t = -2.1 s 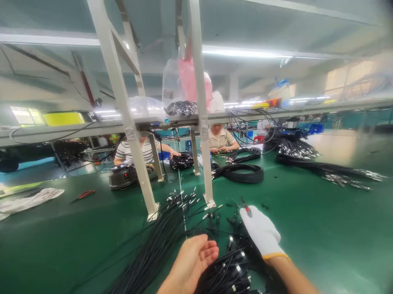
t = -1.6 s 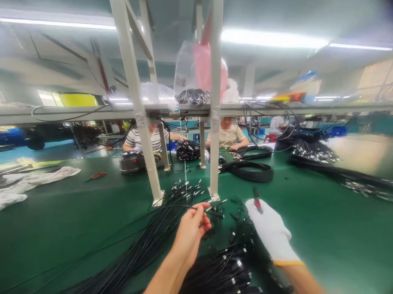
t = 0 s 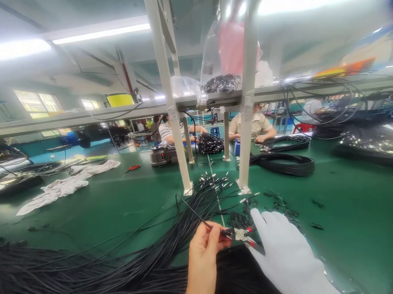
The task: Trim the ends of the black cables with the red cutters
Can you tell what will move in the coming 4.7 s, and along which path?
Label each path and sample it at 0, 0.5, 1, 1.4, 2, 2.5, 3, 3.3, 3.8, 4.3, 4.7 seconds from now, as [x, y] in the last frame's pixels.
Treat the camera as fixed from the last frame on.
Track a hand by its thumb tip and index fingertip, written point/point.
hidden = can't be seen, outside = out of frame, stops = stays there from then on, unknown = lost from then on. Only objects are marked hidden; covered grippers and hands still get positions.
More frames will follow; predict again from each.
red and black cutters: [246, 237] [248, 237] [247, 238] [245, 240] [249, 235] [249, 243] [249, 246] [249, 248] [247, 245] [249, 240] [247, 242]
black cable with metal plug: [198, 216] [200, 216] [197, 217] [194, 216] [206, 211] [219, 218] [220, 223] [220, 223] [211, 218] [203, 213] [204, 212]
left hand: [221, 223]/[222, 230] [228, 227]/[223, 227] [227, 227]/[221, 229] [225, 230]/[221, 230] [223, 227]/[221, 221] [233, 237]/[232, 231] [233, 243]/[232, 238] [234, 245]/[234, 240] [226, 235]/[224, 232] [220, 224]/[219, 226] [224, 226]/[223, 227]
right hand: [253, 234]/[252, 212] [254, 236]/[258, 230] [254, 237]/[260, 236] [250, 239]/[258, 241] [255, 234]/[256, 214] [256, 236]/[252, 211] [255, 245]/[258, 232] [256, 247]/[261, 243] [253, 244]/[264, 249] [254, 237]/[255, 218] [251, 240]/[255, 220]

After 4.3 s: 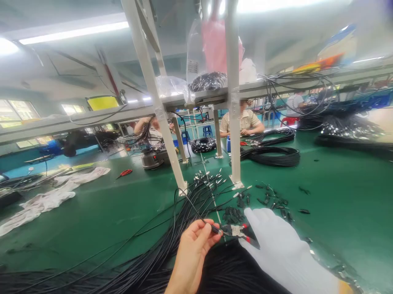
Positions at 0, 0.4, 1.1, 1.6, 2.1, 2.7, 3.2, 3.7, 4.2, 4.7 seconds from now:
red and black cutters: [244, 233] [242, 235] [241, 237] [240, 237] [238, 239] [238, 236] [238, 236] [241, 239] [244, 237] [239, 236]
black cable with metal plug: [197, 212] [198, 211] [199, 211] [196, 214] [195, 212] [196, 210] [194, 211] [194, 215] [203, 215] [188, 229]
left hand: [214, 221]/[214, 223] [218, 222]/[218, 224] [217, 222]/[217, 223] [217, 228]/[218, 227] [216, 225]/[216, 226] [216, 223]/[218, 225] [217, 223]/[217, 227] [215, 223]/[216, 231] [223, 230]/[221, 224] [217, 233]/[219, 227]
right hand: [248, 229]/[248, 211] [246, 232]/[248, 213] [242, 235]/[254, 239] [241, 236]/[248, 234] [240, 235]/[248, 235] [238, 234]/[249, 235] [240, 236]/[250, 235] [242, 236]/[249, 235] [246, 234]/[253, 237] [243, 235]/[249, 231]

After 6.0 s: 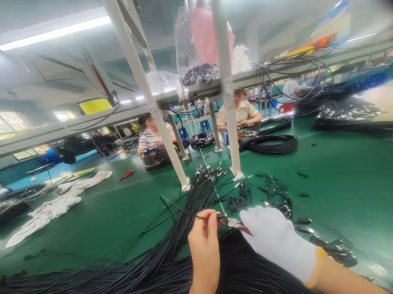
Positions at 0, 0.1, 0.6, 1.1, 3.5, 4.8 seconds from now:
red and black cutters: [241, 225] [246, 223] [246, 227] [248, 229] [280, 171] [239, 217]
black cable with metal plug: [190, 214] [192, 207] [209, 206] [213, 210] [223, 209] [217, 209]
left hand: [215, 214]/[219, 214] [208, 209]/[211, 214] [220, 212]/[223, 221] [225, 213]/[228, 228] [230, 221]/[234, 226] [221, 218]/[225, 229]
right hand: [247, 224]/[252, 225] [248, 222]/[252, 221] [249, 227]/[244, 213] [254, 223]/[249, 219] [278, 175]/[281, 178] [250, 215]/[241, 202]

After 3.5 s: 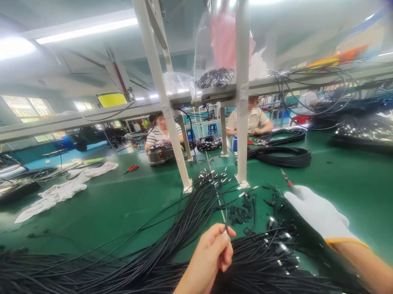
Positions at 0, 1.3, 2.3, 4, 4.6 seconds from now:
red and black cutters: [290, 185] [241, 228] [241, 229] [256, 246] [256, 243]
black cable with metal plug: [225, 217] [219, 217] [217, 216] [226, 238] [226, 232]
left hand: [232, 231]/[235, 237] [222, 226]/[225, 239] [222, 226]/[222, 239] [224, 239]/[230, 254] [224, 234]/[233, 243]
right hand: [287, 189]/[290, 192] [253, 228]/[244, 212] [249, 228]/[245, 216] [269, 263]/[265, 269] [269, 246]/[260, 271]

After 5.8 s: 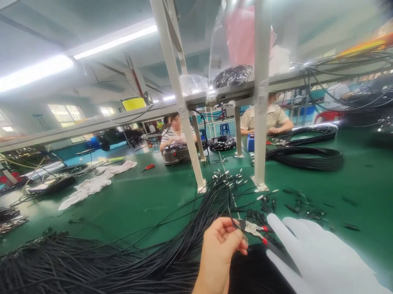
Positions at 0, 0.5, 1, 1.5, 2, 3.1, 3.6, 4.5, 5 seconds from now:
red and black cutters: [263, 234] [262, 234] [263, 236] [271, 243] [272, 250] [263, 247] [262, 238] [257, 234] [347, 178]
black cable with metal plug: [230, 212] [227, 211] [227, 212] [230, 211] [228, 208] [206, 216] [214, 211] [207, 218] [208, 209]
left hand: [246, 228]/[239, 224] [246, 224]/[237, 223] [234, 215]/[235, 222] [247, 226]/[240, 226] [244, 227]/[240, 226] [237, 222]/[231, 224] [238, 222]/[234, 219] [237, 223]/[234, 221] [230, 216]/[231, 217]
right hand: [275, 243]/[272, 217] [278, 241]/[271, 219] [283, 244]/[271, 221] [282, 251]/[275, 241] [280, 271]/[295, 292] [263, 263]/[273, 286] [265, 249]/[262, 237] [267, 239]/[255, 254] [331, 186]/[333, 192]

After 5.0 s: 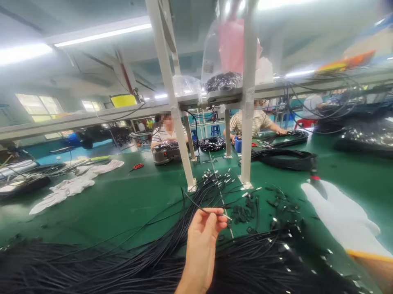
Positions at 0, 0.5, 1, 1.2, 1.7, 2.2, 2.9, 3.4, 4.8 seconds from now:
red and black cutters: [315, 177] [289, 192] [260, 210] [277, 195] [296, 188] [303, 185] [305, 183] [303, 182] [247, 225]
black cable with metal plug: [198, 207] [205, 207] [221, 210] [222, 209] [217, 173] hidden hidden hidden hidden
black cable with metal plug: hidden hidden hidden hidden hidden hidden hidden [212, 203] [200, 205]
left hand: [218, 212]/[218, 213] [223, 214]/[220, 220] [239, 223]/[234, 231] [239, 222]/[233, 230] [227, 163]/[226, 170] [223, 241]/[226, 246] [227, 239]/[230, 242] [214, 203]/[214, 203] [220, 209]/[220, 214]

